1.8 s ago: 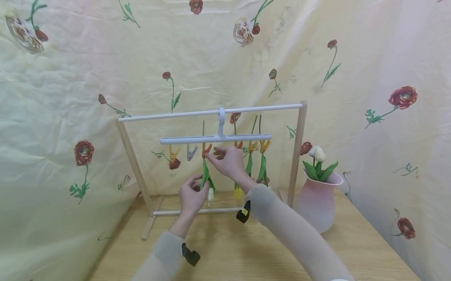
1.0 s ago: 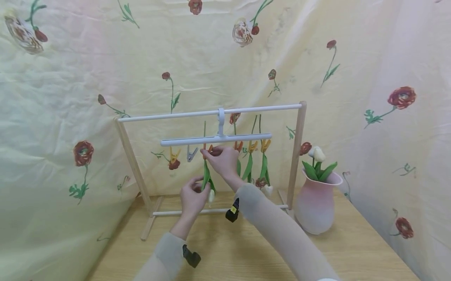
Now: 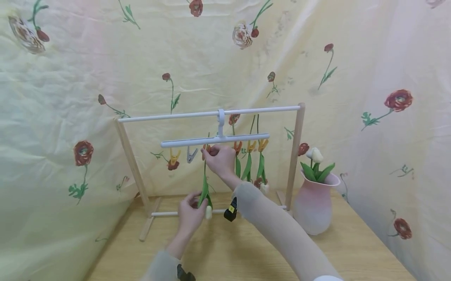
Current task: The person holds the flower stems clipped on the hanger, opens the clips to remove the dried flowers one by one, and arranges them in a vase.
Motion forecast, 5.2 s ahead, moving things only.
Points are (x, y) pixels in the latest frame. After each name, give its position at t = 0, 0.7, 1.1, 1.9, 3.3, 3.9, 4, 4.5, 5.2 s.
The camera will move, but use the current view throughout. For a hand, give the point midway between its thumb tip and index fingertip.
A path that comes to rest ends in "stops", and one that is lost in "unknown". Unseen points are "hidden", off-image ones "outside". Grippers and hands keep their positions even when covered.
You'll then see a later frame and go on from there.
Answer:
white tulip: (205, 186) (199, 211) (198, 226) (214, 226) (226, 218) (229, 214) (230, 213) (240, 200) (263, 170)
left hand: (213, 197) (205, 225) (200, 238) (214, 234) (224, 221) (226, 218) (227, 216) (228, 199) (223, 186)
right hand: (211, 152) (211, 153) (211, 153) (212, 153) (240, 217) (245, 216) (245, 213) (255, 201) (278, 175)

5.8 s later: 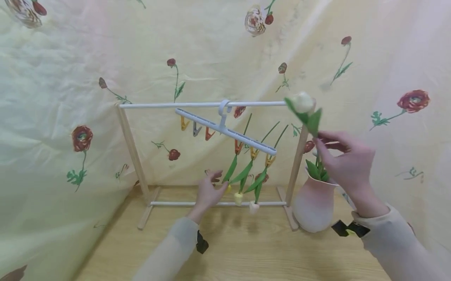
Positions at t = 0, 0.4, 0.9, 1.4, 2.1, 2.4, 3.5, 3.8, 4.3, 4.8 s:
white tulip: (314, 131) (342, 118) (340, 122) (333, 134) (327, 149) (326, 153) (324, 165) stops
left hand: (234, 177) (238, 183) (241, 186) (242, 186) (242, 187) (242, 187) (243, 188) stops
right hand: (325, 136) (350, 124) (349, 128) (343, 138) (336, 154) (336, 161) (338, 154) (329, 152) (297, 154) (267, 160)

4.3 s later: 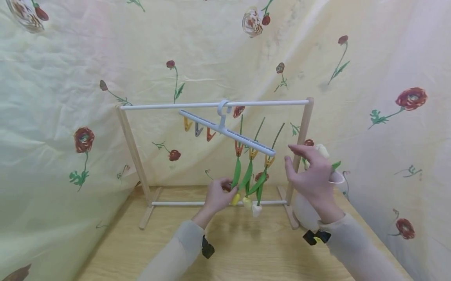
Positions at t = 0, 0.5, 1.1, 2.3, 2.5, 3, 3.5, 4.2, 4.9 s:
bright yellow tulip: (237, 169) (238, 169) (238, 169) (240, 173) (240, 174) (241, 174) (231, 181) (217, 205) (213, 210)
left hand: (245, 187) (246, 187) (246, 188) (249, 190) (248, 191) (249, 191) (235, 202) (211, 224) (200, 215)
right hand: (295, 152) (266, 158) (250, 159) (244, 148) (245, 147) (249, 147) (248, 146) (251, 146) (251, 159)

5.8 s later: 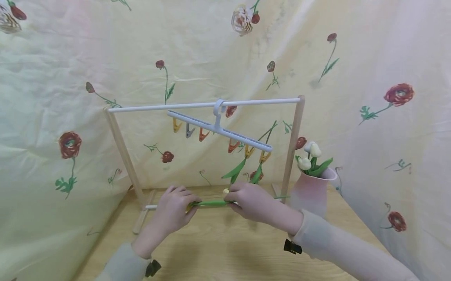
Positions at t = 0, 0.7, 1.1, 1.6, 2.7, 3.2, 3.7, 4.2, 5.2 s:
bright yellow tulip: (220, 203) (225, 201) (228, 199) (243, 185) (307, 124) (310, 129) (316, 137) (316, 146) (317, 154)
left hand: (207, 207) (211, 204) (212, 203) (210, 197) (229, 190) (233, 190) (245, 185) (251, 178) (254, 179)
right hand: (235, 205) (239, 201) (243, 200) (255, 184) (318, 128) (321, 133) (323, 140) (322, 152) (323, 161)

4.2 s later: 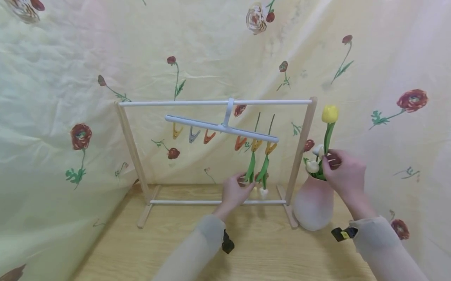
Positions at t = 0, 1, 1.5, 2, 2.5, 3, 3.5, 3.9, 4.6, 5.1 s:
bright yellow tulip: (326, 149) (327, 156) (324, 167) stops
pale yellow tulip: (252, 165) (254, 164) (255, 165) (254, 165) (254, 167) (255, 166) (258, 168) (260, 170) (255, 171) (242, 179)
left hand: (258, 179) (261, 180) (263, 181) (262, 182) (263, 182) (263, 184) (266, 185) (270, 187) (260, 189) (240, 195)
right hand: (332, 155) (333, 164) (337, 160) (331, 152) (305, 153) (275, 156) (268, 148) stops

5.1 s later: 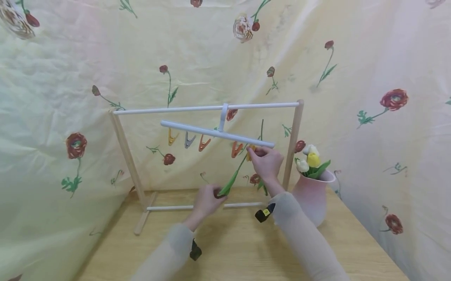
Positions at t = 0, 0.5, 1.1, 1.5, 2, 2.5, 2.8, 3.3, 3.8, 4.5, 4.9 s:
pale yellow tulip: (233, 180) (218, 194) (211, 212) (214, 213) (218, 211) (215, 211) (217, 211) (220, 210) (231, 193) (273, 131) (309, 115)
left hand: (234, 196) (213, 212) (202, 223) (202, 222) (207, 218) (211, 216) (212, 216) (216, 216) (217, 202) (217, 200) (229, 200)
right hand: (258, 149) (258, 150) (261, 151) (260, 155) (230, 192) (227, 214) (229, 212) (232, 210) (240, 194) (282, 136) (315, 117)

